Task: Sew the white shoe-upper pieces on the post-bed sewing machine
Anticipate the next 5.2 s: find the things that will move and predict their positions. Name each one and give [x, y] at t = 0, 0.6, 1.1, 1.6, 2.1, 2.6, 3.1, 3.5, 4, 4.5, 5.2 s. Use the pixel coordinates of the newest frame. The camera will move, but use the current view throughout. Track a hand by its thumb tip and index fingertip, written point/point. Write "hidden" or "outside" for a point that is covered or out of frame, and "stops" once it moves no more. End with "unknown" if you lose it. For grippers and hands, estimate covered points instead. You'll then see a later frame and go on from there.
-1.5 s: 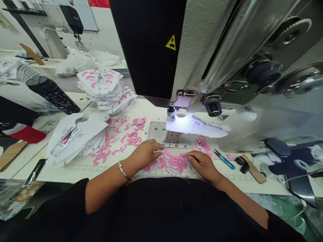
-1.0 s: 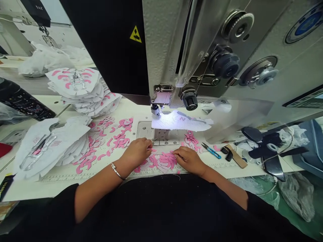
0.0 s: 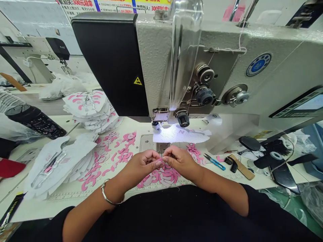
white shoe-upper piece: [181, 134] [181, 134] [181, 134] [175, 133] [171, 137] [171, 138] [171, 137] [171, 137] [171, 135] [171, 136] [180, 135]
small curved pink trim piece: [162, 158] [163, 162] [150, 154] [157, 137] [160, 137] [161, 137] [160, 136] [160, 136] [161, 134] stops
left hand: [163, 163]/[161, 163] [164, 163]/[162, 165] [152, 155]/[149, 155] [156, 134]/[152, 136] [160, 134]/[154, 137] [160, 134]/[155, 137] [160, 133]/[156, 138] [161, 133]/[156, 134] [163, 132]/[160, 131] [162, 133]/[159, 132] [141, 150]/[140, 150]
right hand: [163, 158]/[163, 159] [164, 161]/[165, 162] [170, 175]/[173, 173] [173, 149]/[168, 135] [173, 147]/[168, 139] [172, 146]/[165, 138] [173, 146]/[162, 139] [173, 146]/[162, 138] [174, 144]/[165, 137] [176, 144]/[167, 138] [230, 164]/[230, 159]

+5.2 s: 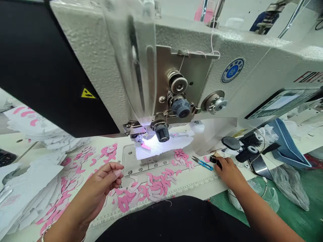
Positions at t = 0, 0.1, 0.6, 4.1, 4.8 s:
white shoe-upper piece: [165, 144] [165, 144] [165, 144] [165, 144] [158, 147]
small black case: [216, 161] [217, 161] [197, 184] hidden hidden
left hand: [122, 169]/[121, 168] [122, 171]/[121, 170] [142, 197]/[144, 185] unknown
right hand: [217, 164]/[216, 158] [217, 163]/[218, 156] [198, 187]/[191, 174] [171, 177]/[170, 181] [160, 156]/[154, 147]

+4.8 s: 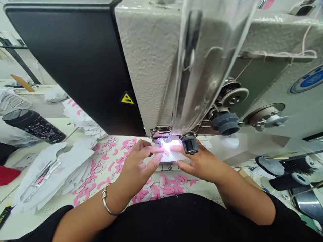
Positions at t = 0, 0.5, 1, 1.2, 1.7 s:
left hand: [160, 155]/[163, 151] [165, 152]/[162, 151] [165, 149]/[159, 149] stops

